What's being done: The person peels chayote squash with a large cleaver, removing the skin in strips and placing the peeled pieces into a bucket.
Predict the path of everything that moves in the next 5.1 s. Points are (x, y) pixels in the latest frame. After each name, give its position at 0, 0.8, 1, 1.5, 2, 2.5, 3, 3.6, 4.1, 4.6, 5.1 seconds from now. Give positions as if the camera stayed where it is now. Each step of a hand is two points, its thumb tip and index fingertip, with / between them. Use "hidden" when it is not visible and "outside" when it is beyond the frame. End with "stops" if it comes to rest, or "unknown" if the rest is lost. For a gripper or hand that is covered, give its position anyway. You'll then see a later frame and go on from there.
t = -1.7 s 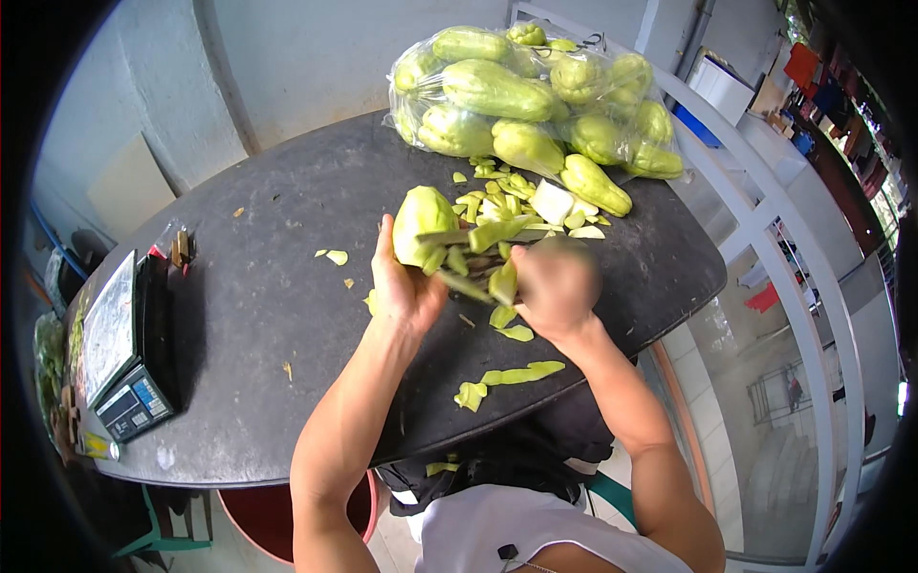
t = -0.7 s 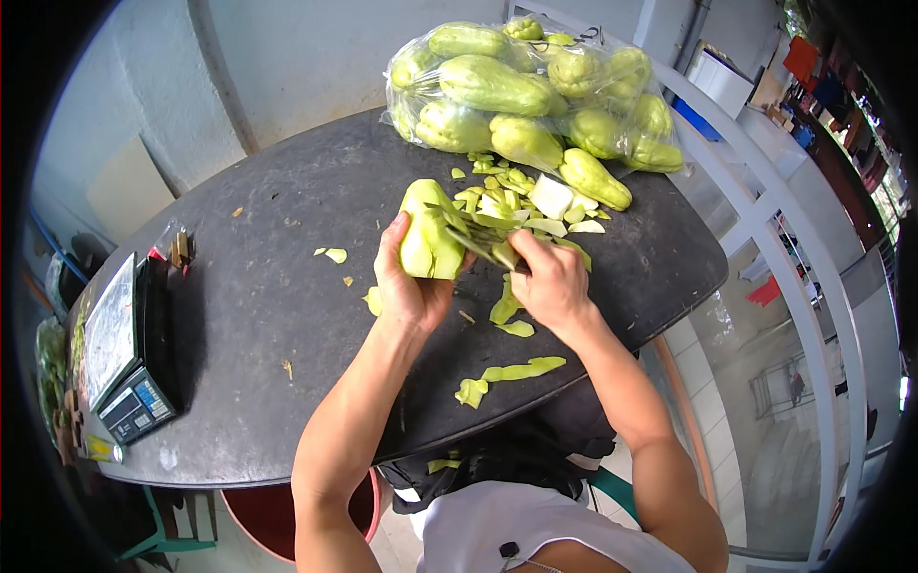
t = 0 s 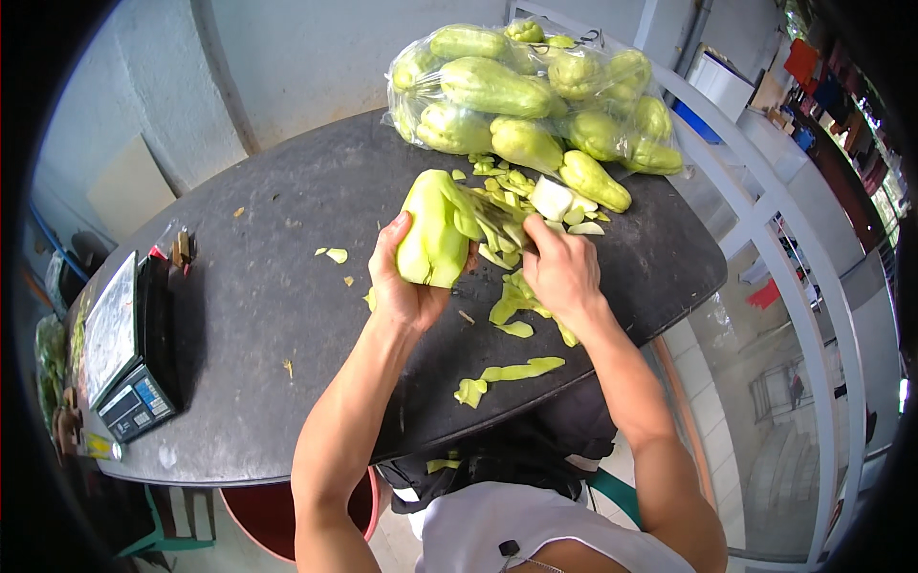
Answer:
peeled chayote squash: (433, 229) (430, 230) (426, 230) (427, 231) (422, 238) (419, 236) (427, 238) (437, 239) (448, 258) (412, 242) (412, 240)
large cleaver: (495, 222) (522, 191) (473, 254) (484, 271) (465, 287) (488, 265) (489, 244) (497, 227) (496, 224) (486, 226) (460, 278)
left hand: (398, 217)/(445, 199) (390, 214)/(439, 199) (393, 212)/(439, 203) (388, 213)/(433, 203) (386, 215)/(433, 217) (379, 214)/(414, 203) (387, 217)/(424, 204) (397, 226)/(439, 207) (411, 232)/(462, 214) (370, 214)/(417, 207) (376, 216)/(425, 222)
right hand: (529, 249)/(531, 236) (547, 226)/(551, 208) (515, 265)/(509, 244) (521, 282)/(516, 260) (507, 286)/(502, 273) (522, 292)/(522, 273) (513, 281)/(519, 261) (516, 265)/(520, 244) (522, 257)/(523, 239) (521, 251)/(523, 233) (494, 271)/(492, 260)

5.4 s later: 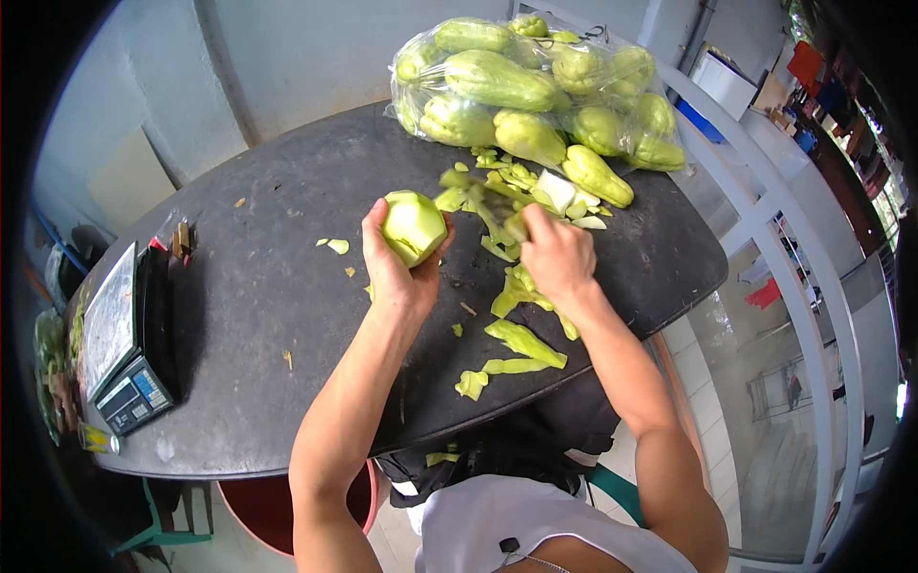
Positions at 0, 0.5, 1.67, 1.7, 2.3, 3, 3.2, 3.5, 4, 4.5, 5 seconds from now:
peeled chayote squash: (412, 229) (412, 219) (430, 223) (431, 225) (419, 222) (417, 212) (418, 214) (415, 213) (417, 217) (417, 207) (427, 216)
large cleaver: (499, 211) (465, 260) (496, 204) (492, 213) (484, 209) (461, 258) (457, 262) (489, 215) (483, 222) (464, 246) (475, 202)
left hand: (374, 200)/(411, 199) (381, 204)/(427, 196) (396, 216)/(445, 193) (397, 214)/(447, 191) (373, 204)/(437, 185) (373, 199)/(437, 193) (378, 200)/(438, 193) (376, 199)/(419, 183) (375, 204)/(424, 189) (382, 205)/(429, 191) (393, 210)/(440, 191)
right hand: (527, 231)/(529, 224) (500, 268)/(494, 252) (526, 244)/(524, 226) (526, 246)/(522, 226) (517, 233)/(516, 218) (501, 259)/(497, 237) (498, 257)/(494, 236) (530, 241)/(526, 218) (516, 251)/(515, 228) (500, 254)/(498, 235) (509, 233)/(511, 223)

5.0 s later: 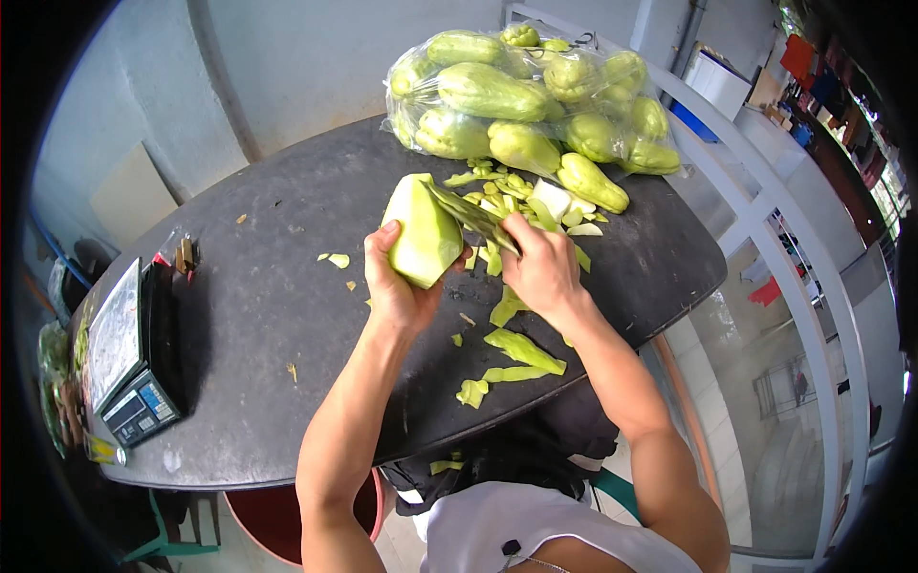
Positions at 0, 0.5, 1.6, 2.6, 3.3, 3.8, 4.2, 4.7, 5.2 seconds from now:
peeled chayote squash: (423, 232) (424, 240) (416, 233) (414, 235) (411, 236) (414, 234) (420, 236) (421, 237) (435, 251)
large cleaver: (470, 216) (488, 199) (455, 280) (476, 250) (492, 217) (460, 281) (458, 283) (471, 267) (479, 249)
left hand: (390, 227)/(435, 207) (384, 231)/(444, 207) (379, 216)/(425, 214) (378, 214)/(418, 206) (375, 215)/(421, 201) (375, 219)/(432, 215) (382, 227)/(438, 218) (378, 222)/(429, 208) (398, 223)/(446, 213)
right hand: (505, 245)/(507, 235) (519, 234)/(520, 221) (495, 275)/(486, 255) (502, 257)/(505, 242) (526, 243)/(522, 229) (491, 283)/(489, 258) (490, 282)/(490, 256) (496, 271)/(500, 251) (504, 258)/(504, 241)

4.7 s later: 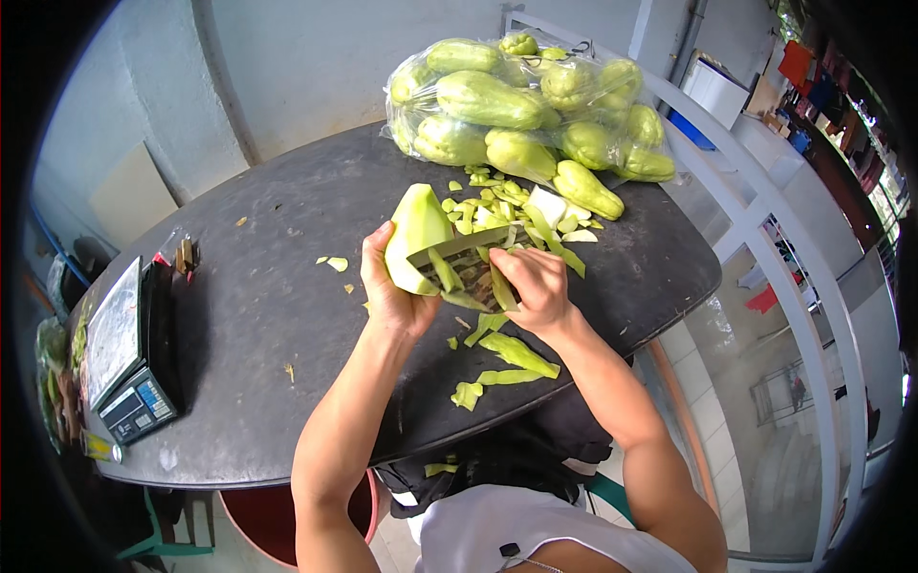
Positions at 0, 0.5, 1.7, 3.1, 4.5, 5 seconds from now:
peeled chayote squash: (417, 238) (431, 251) (422, 245) (446, 258) hidden hidden
large cleaver: (466, 268) (474, 251) (476, 239) (509, 214) (543, 229) (545, 222)
left hand: (376, 223)/(425, 210) (395, 224)/(442, 214) (382, 216)/(431, 209) (438, 223)/(428, 204) (462, 217)/(514, 173) (450, 243)/(510, 203)
right hand: (491, 272)/(495, 252) (499, 260)/(499, 242) (510, 252)/(508, 238) (522, 275)/(537, 255) (531, 271)/(541, 267) (537, 269)/(551, 271)

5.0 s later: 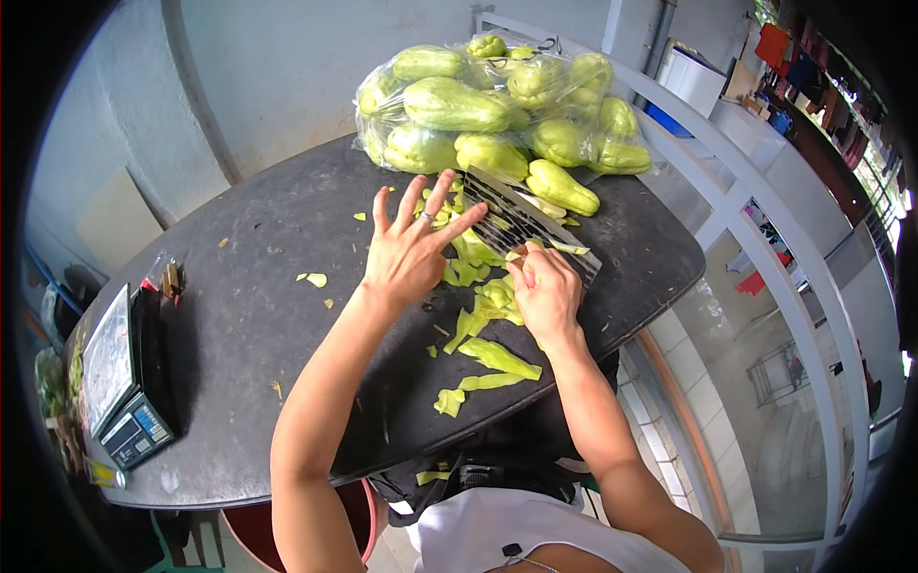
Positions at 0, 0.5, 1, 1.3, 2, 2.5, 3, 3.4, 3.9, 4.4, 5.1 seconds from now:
peeled chayote squash: hidden hidden (402, 256) (402, 256) (402, 256) (402, 256) (402, 256) (402, 256) (412, 253) (422, 249) (405, 263)
large cleaver: (519, 223) (519, 223) (522, 222) (520, 224) (524, 221) (521, 224) (508, 224) (503, 245) (508, 245) (505, 243) (511, 237)
left hand: (425, 251)/(481, 207) (443, 252)/(469, 206) (464, 269)/(498, 219) (460, 271)/(496, 228) (476, 291)/(507, 255) (479, 291)/(496, 265) (431, 263)/(424, 211) (502, 259)/(552, 236) (419, 267)/(475, 227) (409, 257)/(441, 194) (418, 240)/(416, 170)
right hand: (514, 271)/(528, 272) (514, 270)/(528, 272) (513, 270)/(526, 273) (516, 269)/(527, 271) (520, 267)/(534, 277) (522, 271)/(533, 278) (512, 273)/(521, 276) (499, 285)/(494, 272) (503, 281)/(502, 274) (507, 279)/(504, 270) (517, 280)/(515, 270)

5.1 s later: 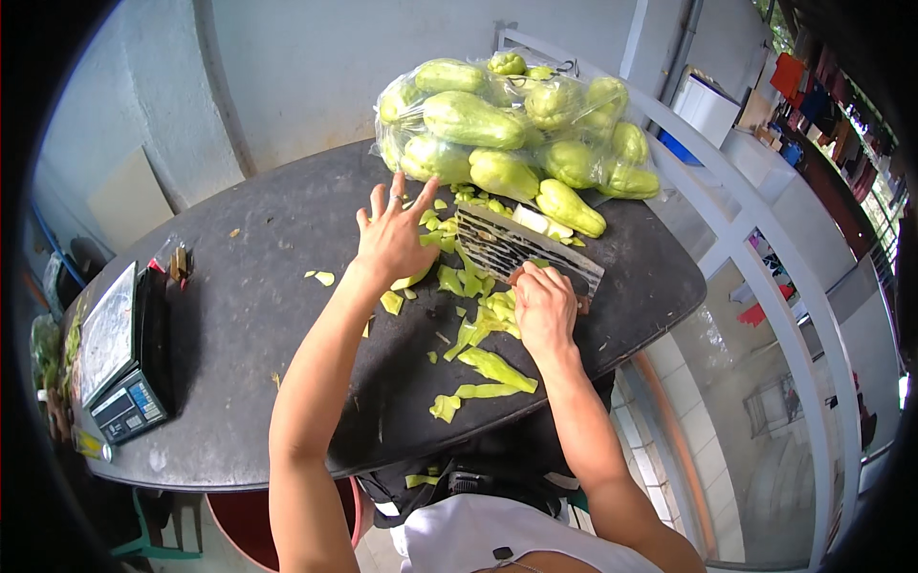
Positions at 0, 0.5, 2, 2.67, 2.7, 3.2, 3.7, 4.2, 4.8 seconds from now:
peeled chayote squash: (415, 266) (423, 237) (402, 172) (434, 205) (433, 206) (429, 224) stops
large cleaver: (519, 251) (510, 221) (458, 193) (477, 215) (475, 215) (476, 211) (474, 213) (471, 212) (480, 212)
left hand: (429, 246)/(432, 178) (438, 246)/(426, 219) (375, 160)/(401, 136) (405, 185)/(431, 203) (410, 189)/(434, 212) (358, 131)/(369, 72) (249, 162)/(278, 103) (190, 214)/(203, 164) (327, 239)/(307, 177)
right hand: (522, 292)/(520, 283) (518, 272)/(535, 277) (466, 234)/(472, 216) (483, 231)/(491, 223) (484, 232)/(491, 223) (484, 224)/(493, 209) (483, 224)/(491, 209) (482, 231)/(491, 221) (487, 230)/(497, 220)

